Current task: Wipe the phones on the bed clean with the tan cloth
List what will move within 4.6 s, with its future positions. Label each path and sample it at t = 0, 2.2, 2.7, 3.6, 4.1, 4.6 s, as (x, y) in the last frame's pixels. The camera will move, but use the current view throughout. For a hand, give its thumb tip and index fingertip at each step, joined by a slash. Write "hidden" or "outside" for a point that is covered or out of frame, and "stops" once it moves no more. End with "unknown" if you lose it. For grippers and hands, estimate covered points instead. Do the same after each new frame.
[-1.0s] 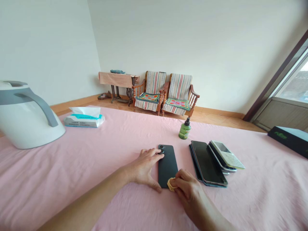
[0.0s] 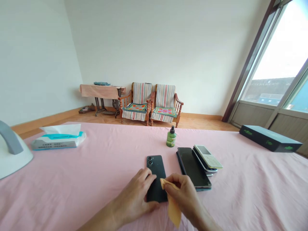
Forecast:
tan cloth: (173, 205) hidden hidden (217, 201) (216, 196) (211, 191)
dark teal dual-camera smartphone: (156, 178) (195, 167) (195, 168) (195, 167) (193, 166) (192, 165)
left hand: (157, 207)/(159, 185) (196, 184)/(191, 165) (199, 187)/(191, 168) (193, 179)/(187, 179) unknown

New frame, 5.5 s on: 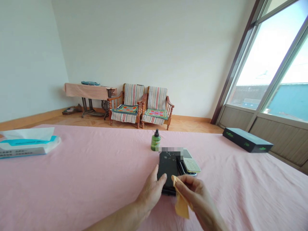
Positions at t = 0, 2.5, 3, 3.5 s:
dark teal dual-camera smartphone: (168, 171) (93, 166) stops
left hand: (169, 175)/(166, 164) (88, 165)/(88, 164) (87, 164)/(86, 159) (140, 182)/(144, 174)

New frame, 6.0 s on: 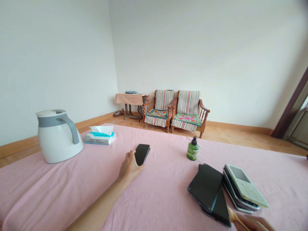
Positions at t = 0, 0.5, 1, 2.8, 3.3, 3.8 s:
tan cloth: hidden hidden (241, 230) hidden hidden outside
black smartphone with blue edge: (206, 185) (206, 185) (206, 185) (142, 152) (142, 153) (140, 155)
left hand: (142, 164)/(136, 152) (141, 166)/(137, 149) (170, 179)/(171, 163) (144, 159)/(138, 151) (144, 158)/(136, 145) (166, 166)/(166, 154)

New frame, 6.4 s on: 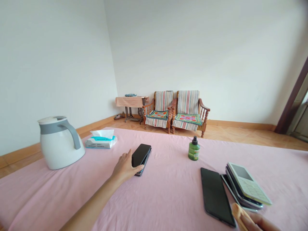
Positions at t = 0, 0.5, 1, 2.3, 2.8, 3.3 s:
tan cloth: hidden hidden outside outside outside (229, 219)
black smartphone: (216, 194) (216, 194) (216, 194) (212, 188) (210, 190) (208, 192)
left hand: (141, 165)/(132, 150) (142, 165)/(139, 149) (146, 162)/(142, 146) (229, 211)/(212, 191) unknown

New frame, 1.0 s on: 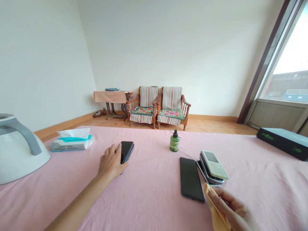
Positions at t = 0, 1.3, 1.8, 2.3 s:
tan cloth: (215, 209) (219, 207) (218, 210) (199, 199)
black smartphone: (191, 178) (189, 175) (187, 177) (185, 179)
left hand: (127, 161)/(122, 145) (199, 193)/(188, 178) unknown
right hand: (210, 193)/(205, 191) (215, 186)/(211, 185) (215, 189)/(210, 189) (193, 180)/(191, 186)

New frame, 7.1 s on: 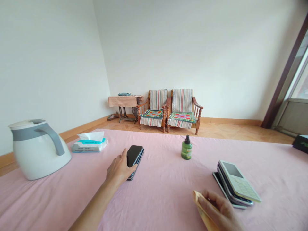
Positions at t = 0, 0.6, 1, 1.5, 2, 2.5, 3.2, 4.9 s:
tan cloth: (203, 210) outside outside (270, 218) (257, 218) (244, 221) (241, 218) hidden
white keypad phone: (239, 180) (239, 180) (239, 180) (239, 180) (232, 177) (220, 178) (189, 166) (144, 166)
stack of dark keypad phones: (231, 192) (231, 192) (231, 192) (232, 191) (227, 192) (213, 187) stops
left hand: (134, 163)/(127, 149) (167, 186)/(170, 175) (200, 199)/(202, 188) (224, 184)/(224, 177) (229, 185)/(232, 180) (222, 184)/(206, 165) (189, 178)/(187, 156) (141, 160)/(137, 148)
right hand: (199, 195)/(201, 208) (212, 214)/(217, 225) (239, 221)/outside (237, 186)/(238, 194) (234, 195)/(228, 194) (222, 191)/(217, 193) (225, 192)/(221, 193) unknown

